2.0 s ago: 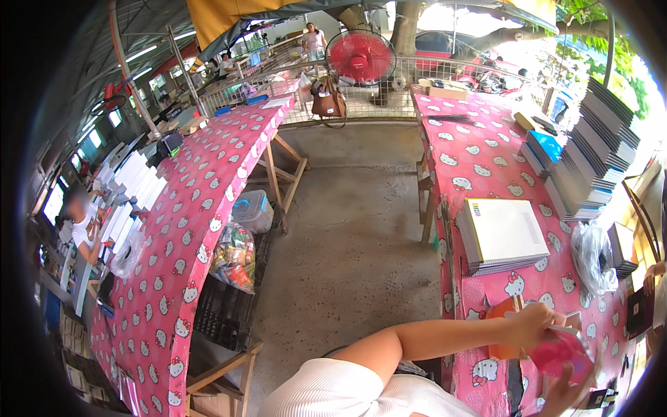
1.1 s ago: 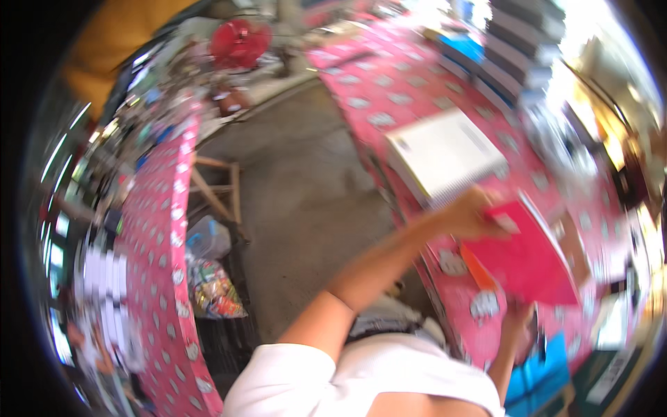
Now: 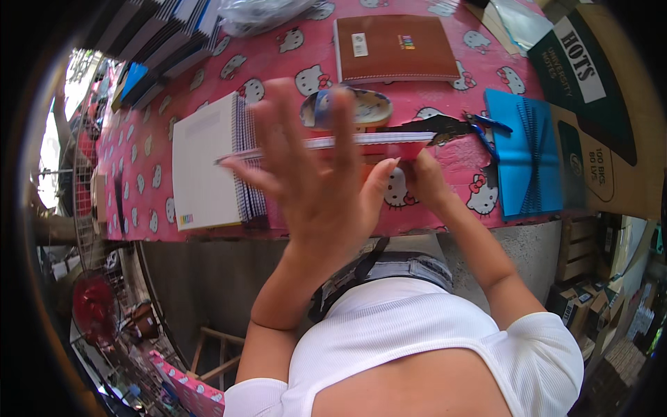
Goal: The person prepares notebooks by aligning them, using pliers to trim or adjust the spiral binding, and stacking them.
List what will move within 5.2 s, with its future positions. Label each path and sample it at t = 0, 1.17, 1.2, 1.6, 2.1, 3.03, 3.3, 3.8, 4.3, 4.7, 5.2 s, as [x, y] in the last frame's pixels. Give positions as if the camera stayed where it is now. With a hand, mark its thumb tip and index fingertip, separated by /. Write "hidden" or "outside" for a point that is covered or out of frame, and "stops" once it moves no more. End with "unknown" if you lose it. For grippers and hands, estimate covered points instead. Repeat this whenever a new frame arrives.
pink notebook: [349, 143] [315, 138] [314, 140] [329, 173] [325, 157] [303, 162] [306, 163] [309, 156] [304, 160] [308, 176] [306, 153]
blue slipper: [349, 107] [349, 107] [349, 107] [349, 107] [349, 107] [349, 107] [349, 107] [349, 107] [349, 107] [349, 107] [488, 60]
black spiral coil: hidden hidden hidden [440, 179] [440, 167] hidden hidden [507, 161] [504, 161] [453, 174] [465, 142]
left hand: [382, 161]/[343, 87] [398, 137]/[396, 123] [399, 140]/[397, 125] [394, 206]/[397, 186] [401, 177]/[397, 160] [403, 159]/[400, 140] [406, 157]/[401, 140] [402, 155]/[390, 145] [399, 161]/[390, 140] [388, 193]/[380, 173] [389, 151]/[367, 139]
right hand: [399, 169]/[396, 155] [438, 167]/[430, 114] [446, 155]/[432, 119] [446, 189]/[430, 175] [451, 176]/[436, 164] [447, 138]/[450, 53] unknown

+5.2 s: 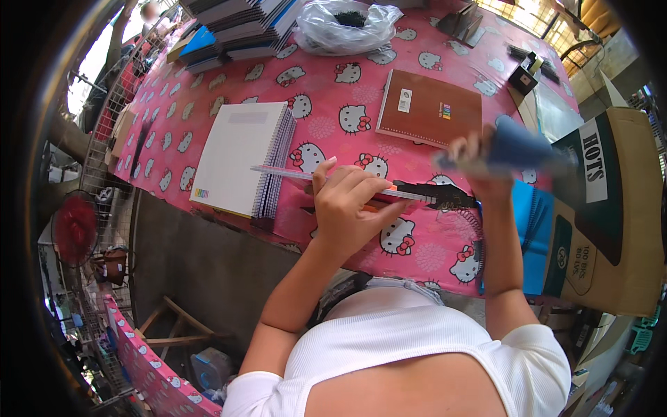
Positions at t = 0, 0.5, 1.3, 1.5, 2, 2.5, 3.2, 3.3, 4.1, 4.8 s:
pink notebook: [333, 180] [332, 174] [362, 182] [365, 184] [366, 181] [364, 173] [363, 173] [354, 175] [350, 175] [348, 178]
blue slipper: [505, 151] [465, 156] [458, 128] [430, 122] [373, 134] [336, 131] [342, 134] [346, 151] stops
blue-handled pliers: [496, 207] [496, 207] hidden hidden hidden hidden hidden hidden [406, 266] [396, 264]
black spiral coil: [464, 214] [457, 213] [431, 222] [416, 216] [371, 210] [341, 200] [321, 193] [307, 200] [391, 220] [394, 210]
left hand: [400, 203]/[387, 187] [399, 194]/[386, 157] [367, 187]/[345, 167] [347, 171]/[315, 159] [335, 171]/[307, 154] [316, 161]/[289, 139] [281, 162]/[274, 143] [279, 164]/[273, 147] [374, 237]/[366, 228] [366, 234]/[368, 230]
right hand: [451, 166]/[439, 151] [440, 176]/[436, 154] [421, 164]/[408, 134] [417, 158]/[401, 128] [378, 156]/[362, 133] [370, 141]/[353, 121] [382, 150]/[373, 125] [391, 159]/[385, 131] [403, 277]/[410, 248] [393, 271]/[405, 246]

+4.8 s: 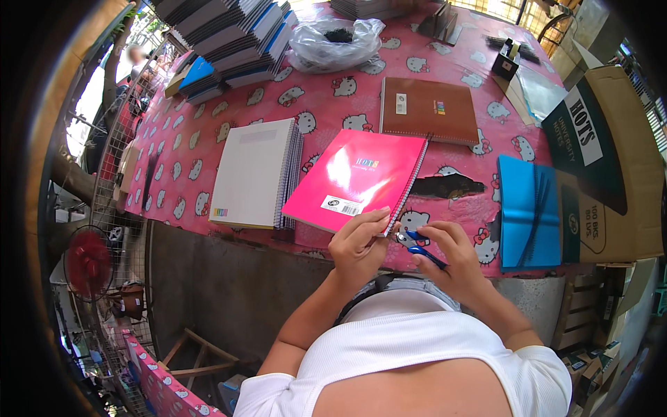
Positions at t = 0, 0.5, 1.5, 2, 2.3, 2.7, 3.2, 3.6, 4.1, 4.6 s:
pink notebook: [360, 179] [282, 137] [250, 170] stops
brown notebook: [429, 108] [429, 108] [429, 108] [429, 108] [430, 106] [429, 105] [421, 71] [394, 123] [370, 173] [363, 181]
blue-handled pliers: [417, 245] [497, 170] hidden hidden hidden hidden hidden hidden [511, 183] [511, 183]
black spiral coil: [409, 182] [242, 115] [286, 164] stops
left hand: [384, 227]/[386, 221] [220, 166]/[213, 184] [363, 184]/[359, 164] [374, 185]/[365, 164] [298, 182]/[280, 166] [319, 177]/[302, 160] [369, 151]/[343, 121] [321, 138]/[313, 128] [319, 176]/[295, 157] [420, 196]/[421, 152]
right hand: [415, 256]/[423, 230] [490, 175]/[497, 165] [391, 133]/[384, 130] [392, 130]/[384, 129] [388, 141]/[382, 133] [387, 136]/[386, 133] [413, 77]/[397, 54] [488, 136]/[508, 107] [418, 203]/[418, 191] [441, 200]/[441, 191]

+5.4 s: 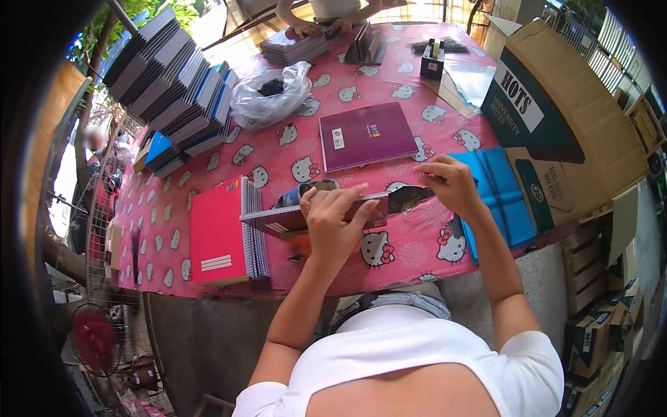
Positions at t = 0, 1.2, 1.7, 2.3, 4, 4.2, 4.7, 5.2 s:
brown notebook: [307, 216] [307, 220] [300, 219] [305, 221] [307, 223] [310, 231] [304, 222] [305, 218]
blue slipper: [307, 193] [307, 193] [307, 193] [307, 193] [307, 193] [307, 193] [394, 133] [398, 168]
black spiral coil: [432, 179] [397, 195] [387, 202] [443, 200] [435, 206] [408, 222] [413, 212] [410, 197]
left hand: [371, 202]/[364, 194] [372, 207]/[362, 190] [370, 213]/[365, 199] [372, 214]/[365, 200] [367, 216]/[363, 202] [374, 235]/[366, 213] [361, 220]/[347, 209] [356, 209]/[336, 187]
right hand: [419, 184]/[417, 175] [401, 203]/[390, 193] [393, 204]/[391, 195] [388, 203]/[388, 196] [383, 217]/[384, 203] [337, 195]/[324, 171] [376, 162]/[365, 149] [389, 191]/[375, 168]

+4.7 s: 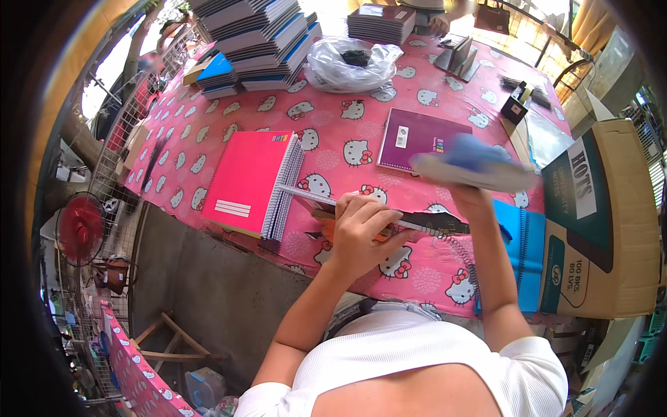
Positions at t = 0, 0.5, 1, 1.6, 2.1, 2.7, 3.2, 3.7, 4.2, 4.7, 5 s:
brown notebook: [349, 208] [352, 206] [368, 210] [362, 216] [373, 212] [373, 215] [368, 213] [368, 214] [368, 216] [355, 216] [362, 196]
blue slipper: [474, 165] [460, 198] [419, 186] [418, 179] [381, 174] [368, 176] [348, 171] [335, 156] [360, 181] stops
blue-handled pliers: [502, 231] [502, 231] [502, 231] [502, 231] [502, 231] [502, 231] [502, 231] [492, 225] [484, 219] [503, 231] [509, 254]
black spiral coil: [456, 248] [463, 234] [444, 224] [428, 230] [416, 211] [423, 216] [400, 212] [376, 208] [378, 209] [365, 221] [386, 189]
left hand: [404, 231]/[398, 216] [405, 219]/[398, 191] [382, 213]/[369, 199] [362, 211]/[343, 193] [355, 204]/[337, 189] [336, 199]/[321, 181] [323, 202]/[304, 172] [306, 197]/[296, 176] [301, 172]/[295, 178] [283, 191]/[296, 179] [295, 161]/[292, 151]
right hand: [443, 183]/[437, 164] [441, 215]/[438, 186] [425, 205]/[416, 178] [408, 200]/[397, 169] [398, 197]/[384, 168] [379, 195]/[364, 171] [370, 189]/[357, 164] [348, 183]/[330, 162] [475, 226]/[493, 208] [494, 229]/[503, 220] [496, 243]/[503, 228]

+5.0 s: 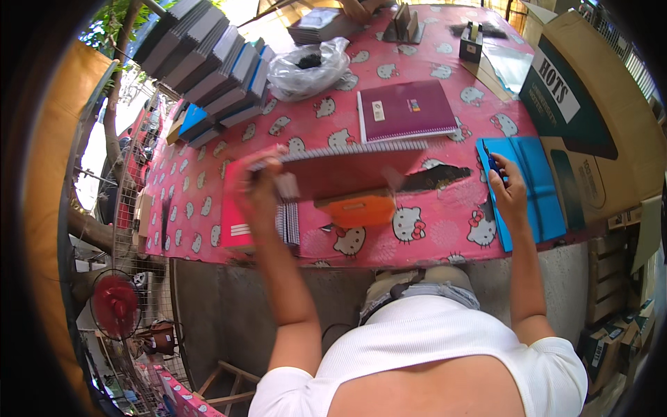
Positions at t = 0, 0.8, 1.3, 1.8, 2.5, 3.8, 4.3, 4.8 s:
brown notebook: [344, 172] [351, 200] [348, 197] [198, 167] [254, 199] stops
blue-handled pliers: [496, 169] [406, 257] [490, 201] hidden hidden [490, 198] stops
black spiral coil: [349, 150] [395, 199] [396, 197] [236, 144] [280, 188] stops
left hand: [275, 162]/[270, 156] [378, 242]/[377, 239] [391, 242]/[381, 236] [207, 261]/[207, 257] [210, 244]/[218, 243] [390, 197]/[387, 176] stops
right hand: [492, 172]/[494, 157] [407, 273]/[409, 246] [488, 208]/[494, 186] [242, 83]/[242, 64] [286, 148]/[282, 132] [375, 147]/[366, 146] stops

